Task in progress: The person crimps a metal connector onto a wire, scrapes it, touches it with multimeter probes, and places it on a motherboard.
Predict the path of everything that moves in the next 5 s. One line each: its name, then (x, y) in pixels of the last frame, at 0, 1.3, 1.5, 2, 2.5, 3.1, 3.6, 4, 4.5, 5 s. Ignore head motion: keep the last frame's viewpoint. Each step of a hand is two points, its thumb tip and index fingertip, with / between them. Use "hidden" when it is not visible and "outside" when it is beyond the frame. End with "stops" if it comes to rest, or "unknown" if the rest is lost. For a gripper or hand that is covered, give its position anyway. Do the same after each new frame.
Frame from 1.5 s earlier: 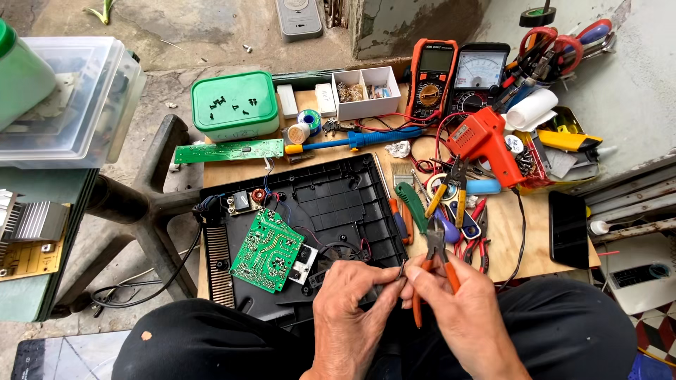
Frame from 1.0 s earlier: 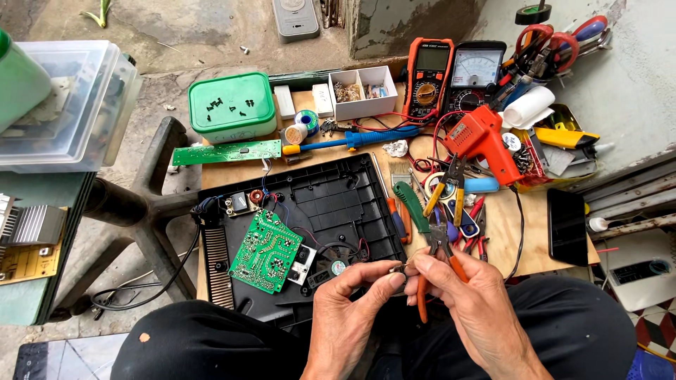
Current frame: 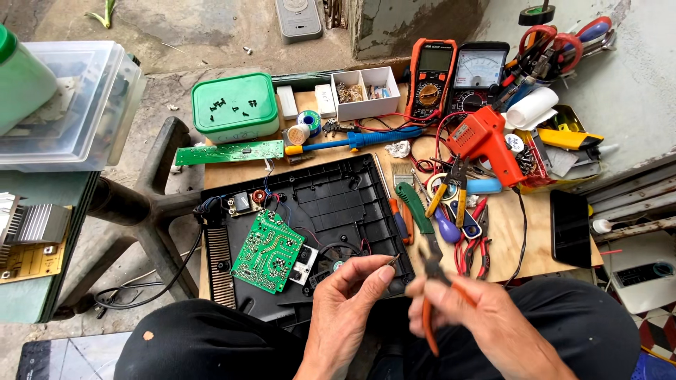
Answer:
orange-handled cutting pliers: (439, 290) (440, 320) (450, 328) (493, 370) (504, 318) (515, 243) (501, 218) stops
green utility knife: (416, 211) (416, 211) (416, 211) (416, 211) (416, 211) (416, 211) (411, 212) (433, 202) (486, 197) (323, 185)
short wire with metal connector: (393, 261) (407, 277) (423, 285) (489, 321) (458, 319) (378, 275) (380, 252) (367, 248) (350, 251) (267, 166)
left hand: (390, 272)/(394, 262) (407, 286)/(412, 275) (423, 296)/(427, 287) (470, 316)/(474, 304) (455, 303)/(457, 305) (370, 263)/(374, 254) (382, 238)/(383, 232) (357, 230)/(360, 220) (341, 243)/(334, 220) (254, 185)/(253, 179)
right hand: (420, 309)/(400, 322) (430, 312)/(436, 347) (441, 321)/(442, 357) (481, 351)/outside (527, 286)/(501, 295) (500, 226)/(518, 216) (414, 206)/(418, 187) (481, 166)/(469, 169) (441, 183)/(410, 179) (297, 169)/(275, 161)

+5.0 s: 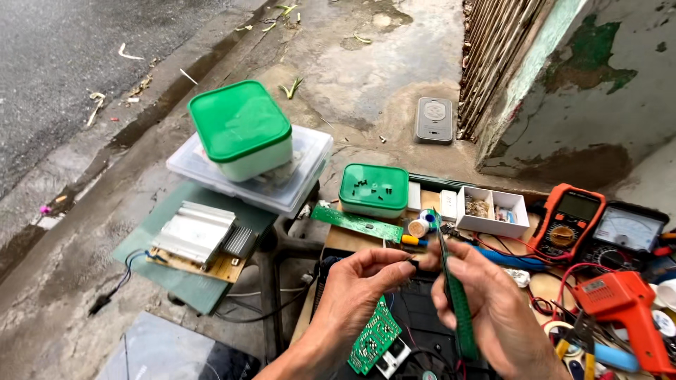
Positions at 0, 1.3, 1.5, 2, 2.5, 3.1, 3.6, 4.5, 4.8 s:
green utility knife: (456, 296) (458, 307) (466, 305) (465, 313) (471, 314) (478, 319) (482, 313) stops
short wire with metal connector: (414, 262) (430, 256) (438, 258) (440, 258) (446, 263) (444, 284) (443, 273) (438, 264) (423, 256)
left hand: (401, 274)/(397, 266) (427, 262)/(428, 261) (432, 260)/(433, 259) (440, 265)/(438, 262) (444, 266)/(442, 265) (448, 266)/(451, 270) (454, 274)/(454, 256) (453, 274)/(452, 274) (448, 266)/(446, 273)
right hand: (441, 275)/(416, 257) (454, 280)/(428, 260) (463, 284)/(436, 262) (464, 290)/(441, 267) (465, 297)/(445, 263) (467, 296)/(447, 267) (474, 290)/(450, 265) (479, 288)/(452, 266) (471, 296)/(445, 262)

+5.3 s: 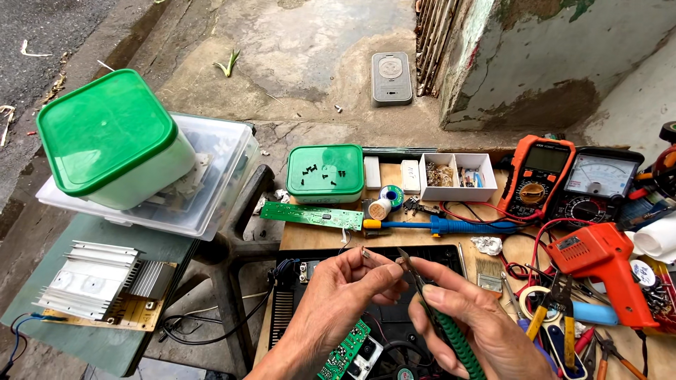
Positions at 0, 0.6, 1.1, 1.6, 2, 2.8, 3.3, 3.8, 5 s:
short wire with metal connector: (374, 259) (374, 260) (371, 260) (376, 262) (374, 262) (379, 266) (380, 266) (384, 253) (406, 280)
left hand: (400, 268)/(400, 275) (399, 271)/(400, 276) (398, 271)/(396, 276) (396, 267)/(397, 275) (395, 277)/(392, 293) (402, 280)/(394, 292) (406, 271)/(407, 278) (391, 263)/(397, 253) (406, 290)/(419, 292)
right hand: (436, 288)/(406, 263) (430, 289)/(397, 261) (424, 298)/(398, 262) (431, 294)/(397, 264) (430, 298)/(394, 267) (436, 292)/(398, 269) (435, 294)/(404, 260) (448, 282)/(406, 261) (438, 289)/(403, 275)

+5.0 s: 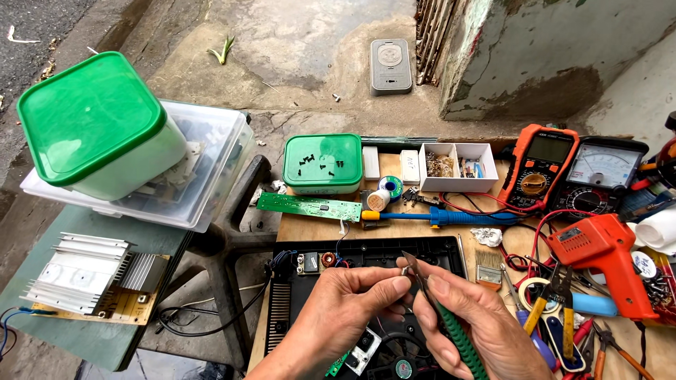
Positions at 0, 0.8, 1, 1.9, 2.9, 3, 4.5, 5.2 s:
green utility knife: (445, 317) (448, 319) (448, 319) (453, 322) (454, 327) (454, 327) (465, 351) outside
short wire with metal connector: (406, 272) (407, 273) (409, 273) (410, 272) (411, 271) (411, 271) (422, 286) (386, 329)
left hand: (406, 283)/(419, 285) (408, 282)/(422, 286) (409, 279)/(416, 279) (410, 287)/(415, 273) (415, 285)/(419, 272) (414, 286)/(419, 272) (400, 310)/(415, 283) (314, 334)/(322, 326)
right hand: (438, 282)/(402, 267) (438, 290)/(411, 266) (431, 293)/(406, 261) (449, 290)/(432, 314) (445, 298)/(416, 266) (448, 295)/(415, 267) (450, 312)/(429, 288) (512, 342)/(476, 316)

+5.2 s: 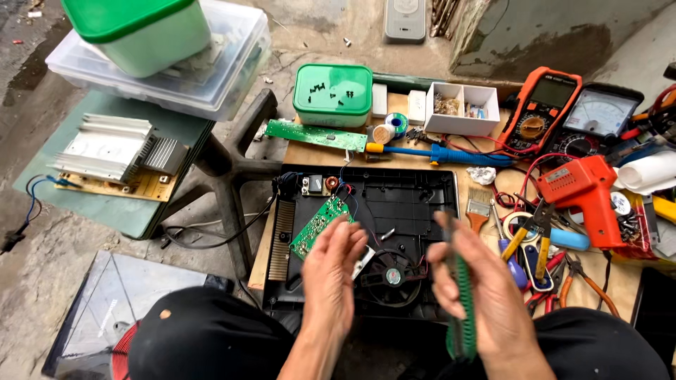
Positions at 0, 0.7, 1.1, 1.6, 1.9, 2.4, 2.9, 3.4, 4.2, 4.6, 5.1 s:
green utility knife: (461, 290) (499, 311) (490, 318) (432, 303) (406, 306) (411, 307) (405, 319) (410, 310) (410, 318) (420, 307) (421, 313)
short wire with metal connector: (387, 234) (409, 216) (425, 203) (382, 243) (365, 245) (366, 249) (373, 257) (371, 266) (370, 258) stops
left hand: (321, 232)/(327, 230) (378, 227)/(377, 225) (431, 226)/(429, 232) (391, 252)/(389, 245) (372, 254)/(371, 247) (379, 261)/(375, 253) (381, 270)/(374, 263) (381, 271)/(373, 263) (379, 266)/(372, 258) (375, 261)/(371, 249) (379, 265)/(378, 249)
right hand: (501, 236)/(471, 222) (492, 255)/(485, 274) (483, 270)/(439, 263) (423, 279)/(407, 245) (396, 280)/(384, 246) (408, 275)/(388, 249) (397, 287)/(386, 253) (400, 286)/(382, 253) (408, 288)/(392, 254) (406, 287)/(396, 245) (413, 281)/(393, 256)

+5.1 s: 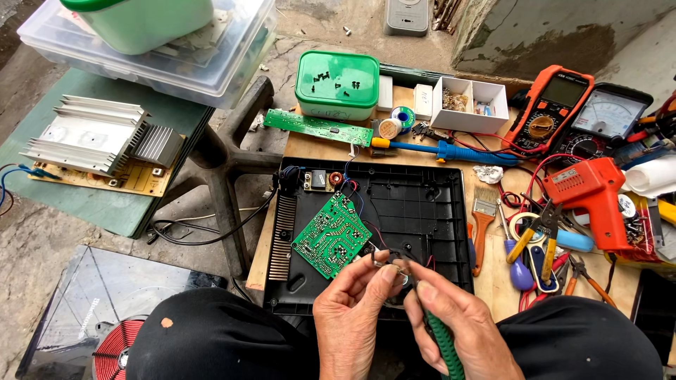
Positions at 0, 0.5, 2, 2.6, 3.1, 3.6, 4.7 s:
green utility knife: (433, 321) (430, 322) (446, 324) (448, 332) (496, 319) (506, 265) (509, 265)
short wire with metal connector: (380, 261) (381, 260) (405, 272) (414, 275) (420, 275) (394, 235) hidden
left hand: (391, 271)/(388, 253) (390, 268)/(395, 258) (393, 266)/(414, 270) (399, 275)/(424, 286) (392, 257)/(403, 259) (383, 226)/(385, 212) unknown
right hand: (425, 288)/(401, 260) (431, 291)/(403, 263) (445, 295)/(408, 269) (444, 317)/(419, 281) (497, 250)/(487, 233) (497, 209)/(501, 214) (661, 152)/(648, 180)

